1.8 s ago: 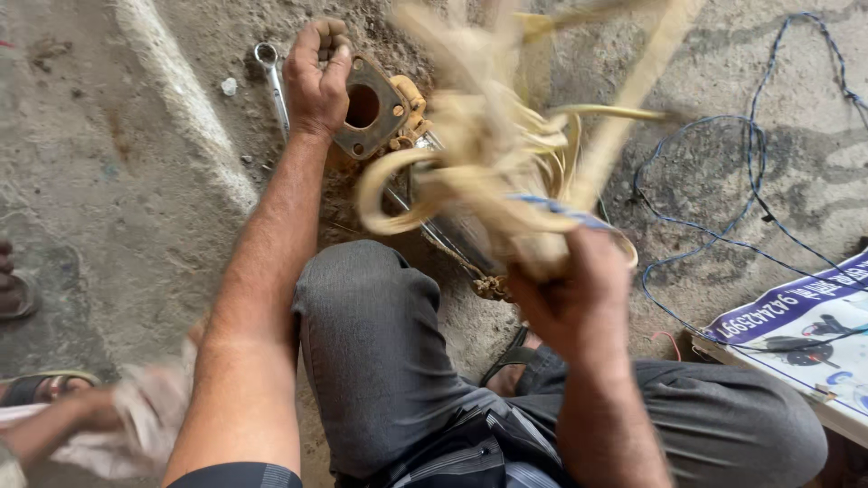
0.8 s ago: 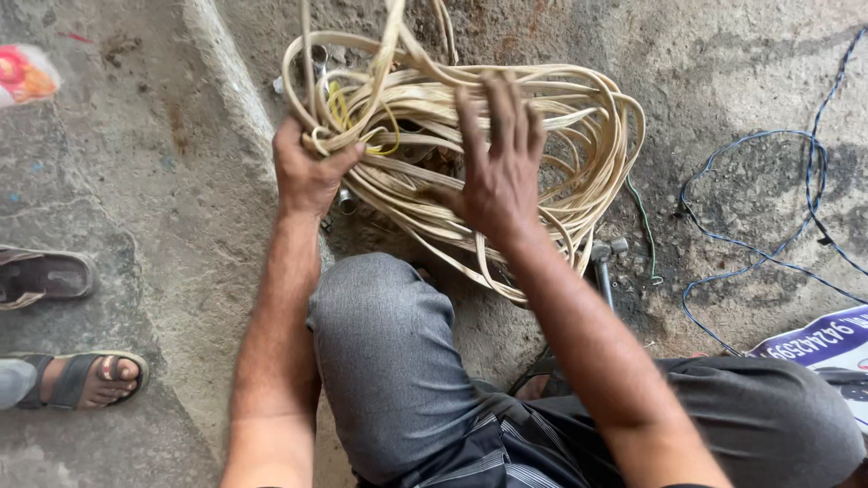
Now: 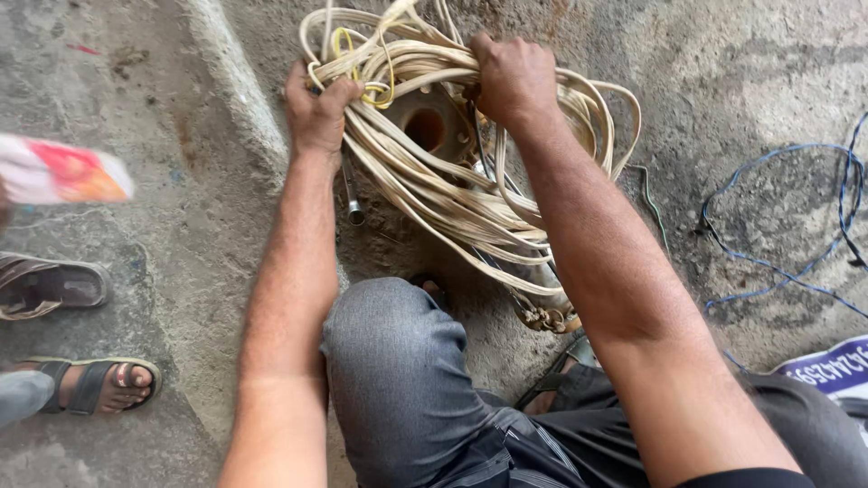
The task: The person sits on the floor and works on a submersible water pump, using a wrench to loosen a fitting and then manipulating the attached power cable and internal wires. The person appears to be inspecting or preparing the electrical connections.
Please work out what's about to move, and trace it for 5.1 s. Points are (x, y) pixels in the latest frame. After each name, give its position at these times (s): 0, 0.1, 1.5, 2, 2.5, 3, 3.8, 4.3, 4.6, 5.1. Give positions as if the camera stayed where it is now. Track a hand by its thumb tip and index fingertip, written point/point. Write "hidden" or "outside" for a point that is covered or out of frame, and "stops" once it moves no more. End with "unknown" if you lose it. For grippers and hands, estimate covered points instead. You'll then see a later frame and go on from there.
coiled cream power cable: (454, 149) (460, 147) (466, 190) (473, 185) (473, 191) (466, 179) (475, 191) (477, 183) (466, 182) (481, 189)
thin yellow wire: (361, 68) (360, 65) (356, 109) (356, 109) (356, 109) (356, 109) (356, 109) (356, 108) (341, 120) (341, 120)
left hand: (355, 86)/(338, 59) (359, 81)/(326, 54) (375, 152)/(316, 115) (391, 175)/(361, 152) (419, 202)/(402, 211) (377, 184)/(349, 188) (407, 71)/(400, 72) (345, 106)/(337, 95) (393, 210)/(375, 202) (383, 259)/(376, 246)
right hand: (496, 71)/(492, 59) (493, 74)/(495, 60) (477, 174)/(504, 97) (529, 155)/(516, 101) (525, 149)/(517, 95) (526, 146)/(514, 96) (505, 146)/(496, 97) (503, 179)/(479, 137) (494, 227)/(495, 178) (524, 204)/(506, 163)

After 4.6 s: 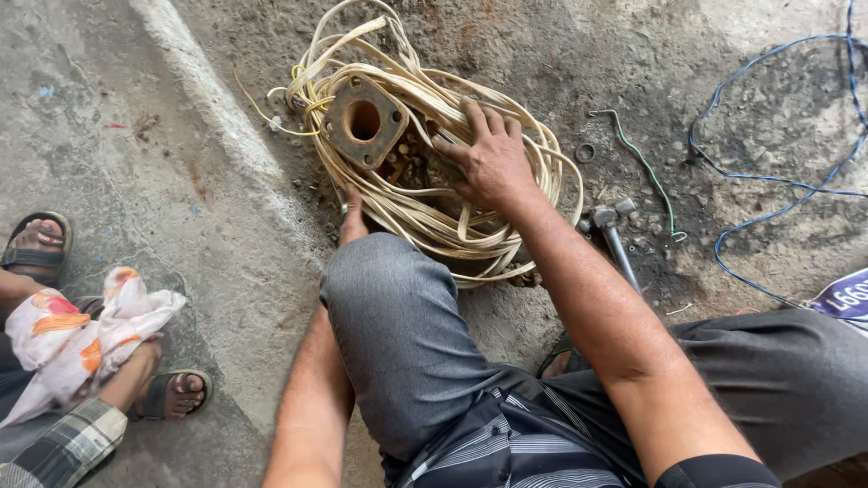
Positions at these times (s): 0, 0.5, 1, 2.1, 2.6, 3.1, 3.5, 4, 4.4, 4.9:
short green wire: (647, 169) (647, 169) hidden (617, 158) (649, 193) (707, 255) (635, 298) (571, 254) (531, 227) (572, 193)
left hand: (365, 199)/(358, 200) (371, 247)/(368, 239) (225, 296)/(229, 286) (194, 307)/(211, 294) (278, 292)/(291, 287) (359, 225)/(358, 222) (366, 257)/(354, 256) (319, 295)/(323, 275) (483, 290)/(515, 253) (542, 288)/(563, 298)
right hand: (442, 189)/(433, 145) (470, 164)/(445, 131) unknown

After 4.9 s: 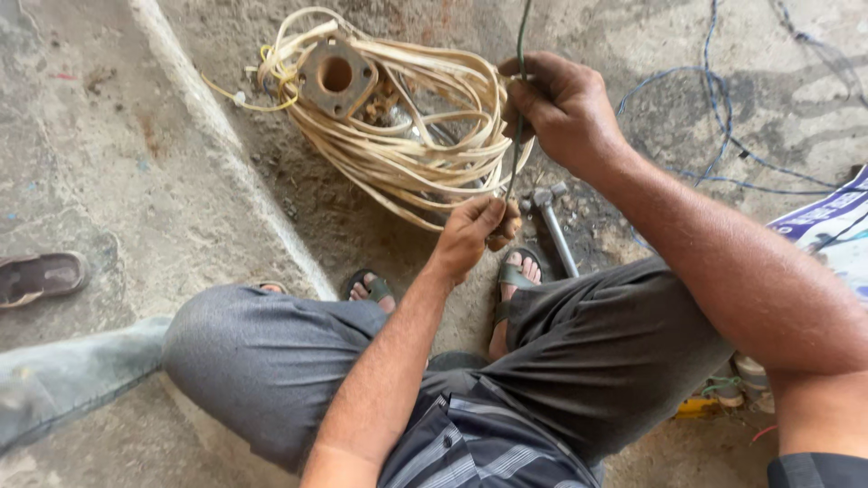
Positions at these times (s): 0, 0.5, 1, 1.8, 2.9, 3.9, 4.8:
coiled cream power cable: (400, 115) (400, 115) (400, 115) (400, 115) (417, 161) (400, 164) (393, 169)
short green wire: (521, 108) (582, 77) (483, 134) (523, 126) (654, 120) (556, 99) (525, 99)
left hand: (497, 199)/(514, 213) (544, 249)/(539, 248) (461, 139)/(459, 123) (478, 157)/(480, 151) (475, 210)/(459, 194) (377, 170)/(369, 168) (393, 187)/(406, 186)
right hand: (515, 86)/(503, 72) (597, 10)/(582, 8) (494, 150)/(494, 143) (515, 130)/(528, 124) (544, 108)/(544, 109) (491, 122)/(487, 126) (457, 132)/(457, 137)

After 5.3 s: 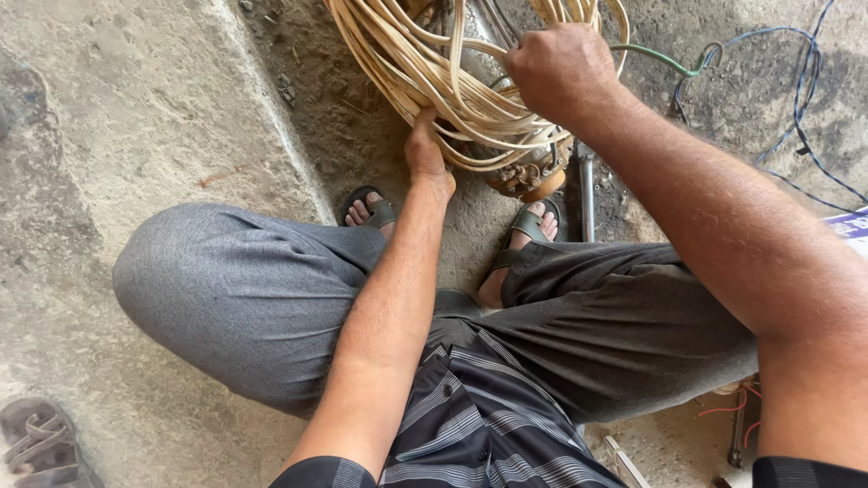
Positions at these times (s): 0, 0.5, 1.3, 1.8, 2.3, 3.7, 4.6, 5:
coiled cream power cable: (461, 75) (484, 54) stops
short green wire: (631, 49) (580, 94) (577, 165) (494, 140) (481, 148) (474, 140) stops
left hand: (423, 107)/(425, 108) (437, 137)/(443, 120) (447, 158)/(442, 160) (465, 164)/(453, 176) (469, 169)/(451, 174) (478, 161)/(475, 187) (461, 176)/(468, 179) (460, 183)/(463, 184)
right hand: (530, 64)/(534, 71) (496, 76)/(502, 90) (515, 125)/(517, 138) (502, 154)/(501, 154) (483, 180)/(480, 189) (462, 169)/(463, 166) (473, 175)/(486, 184) (464, 167)/(479, 175)

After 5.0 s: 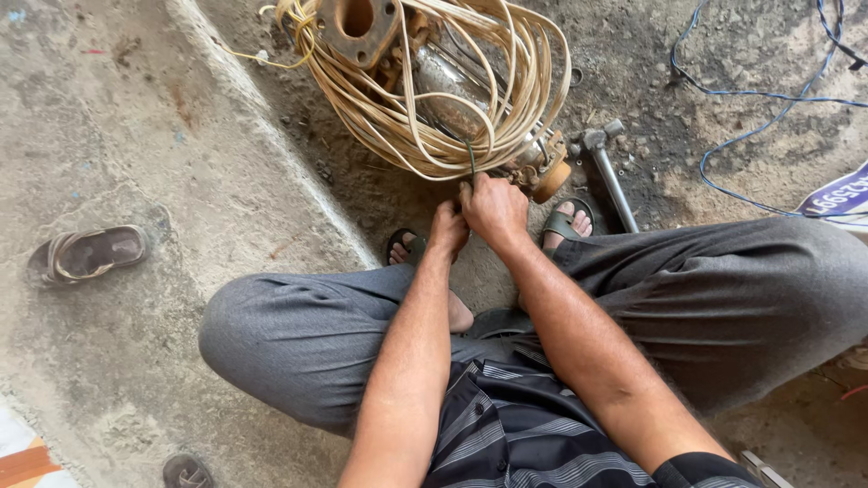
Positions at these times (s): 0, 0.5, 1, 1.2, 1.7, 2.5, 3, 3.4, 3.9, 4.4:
short green wire: (472, 160) (470, 166) (470, 175) (472, 180) (472, 172) (464, 198) (471, 189) (469, 176) (467, 169) hidden
left hand: (472, 202)/(476, 203) (463, 172)/(454, 176) (450, 183)/(446, 188) (445, 184)/(449, 187) (473, 190)/(465, 195) (457, 174)/(466, 183) (466, 177)/(467, 186) (474, 184)/(459, 182) (475, 187)/(455, 183) (422, 125)/(417, 133)
right hand: (463, 185)/(480, 189) (466, 182)/(476, 189) (474, 189)/(480, 191) (475, 190)/(479, 192) (460, 171)/(458, 171) (446, 250)/(465, 241) (439, 258)/(447, 247) (440, 250)/(449, 245) (447, 242)/(455, 241) (476, 201)/(491, 191)

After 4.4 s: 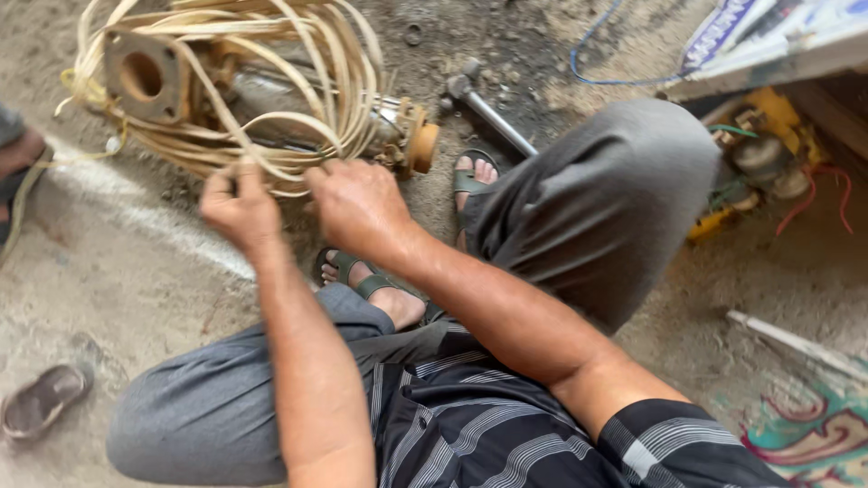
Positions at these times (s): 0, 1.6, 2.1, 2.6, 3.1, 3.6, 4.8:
metal hammer: (488, 111) (550, 183) hidden hidden hidden hidden hidden
thin yellow wire: (102, 122) (102, 122) (102, 122) (102, 122) (104, 127) (63, 90) hidden
left hand: (247, 157)/(249, 166) (74, 272)/(62, 275) (69, 237)/(52, 226) (108, 217)/(101, 225) (84, 138)/(102, 150) (5, 29)/(12, 30) (117, 65)/(93, 65)
right hand: (313, 212)/(325, 197) (568, 236)/(584, 231) (581, 135)/(577, 108) (294, 212)/(247, 168) (272, 210)/(236, 186) (254, 196)/(216, 165) (246, 208)/(200, 179)

